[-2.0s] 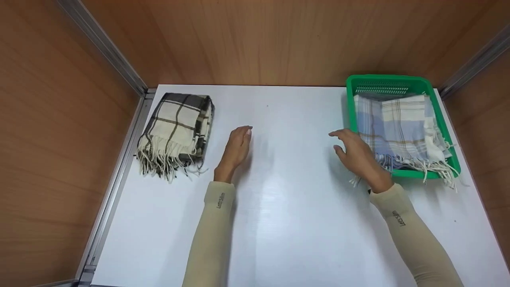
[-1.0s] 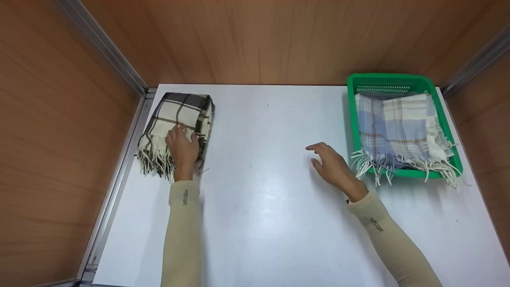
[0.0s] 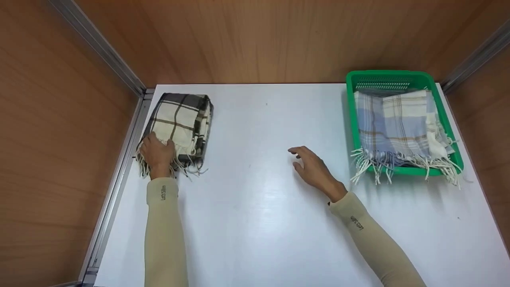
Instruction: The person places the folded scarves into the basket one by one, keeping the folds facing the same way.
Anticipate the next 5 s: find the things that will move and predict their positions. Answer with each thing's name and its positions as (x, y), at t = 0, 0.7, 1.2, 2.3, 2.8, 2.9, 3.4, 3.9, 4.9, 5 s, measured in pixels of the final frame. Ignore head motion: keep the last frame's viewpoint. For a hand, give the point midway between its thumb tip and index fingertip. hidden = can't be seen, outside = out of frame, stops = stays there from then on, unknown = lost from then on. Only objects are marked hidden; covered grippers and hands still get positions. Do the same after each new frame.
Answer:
folded cream and dark brown plaid scarf: (176, 131) (181, 133) (182, 133) (194, 139) (199, 142) (199, 142) (205, 144) (213, 146) (232, 149) (234, 149)
left hand: (156, 136) (155, 142) (157, 142) (164, 146) (171, 149) (171, 149) (179, 151) (187, 153) (205, 155) (207, 156)
right hand: (287, 157) (283, 157) (279, 156) (271, 154) (269, 155) (268, 155) (267, 155) stops

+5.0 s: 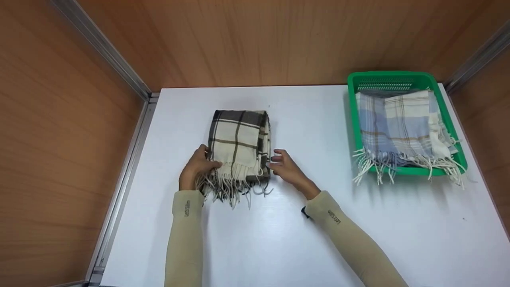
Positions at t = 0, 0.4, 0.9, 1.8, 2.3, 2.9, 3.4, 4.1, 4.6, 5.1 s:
folded cream and dark brown plaid scarf: (238, 151) (245, 153) (252, 155) (267, 160) (274, 160) (285, 161) (288, 160) (300, 153) (319, 141) (346, 128)
left hand: (212, 158) (218, 158) (226, 160) (238, 162) (244, 159) (255, 160) (260, 160) (269, 155) (285, 143) (310, 128)
right hand: (267, 157) (269, 156) (274, 156) (288, 157) (296, 157) (307, 154) (311, 153) (326, 143) (348, 131) (377, 118)

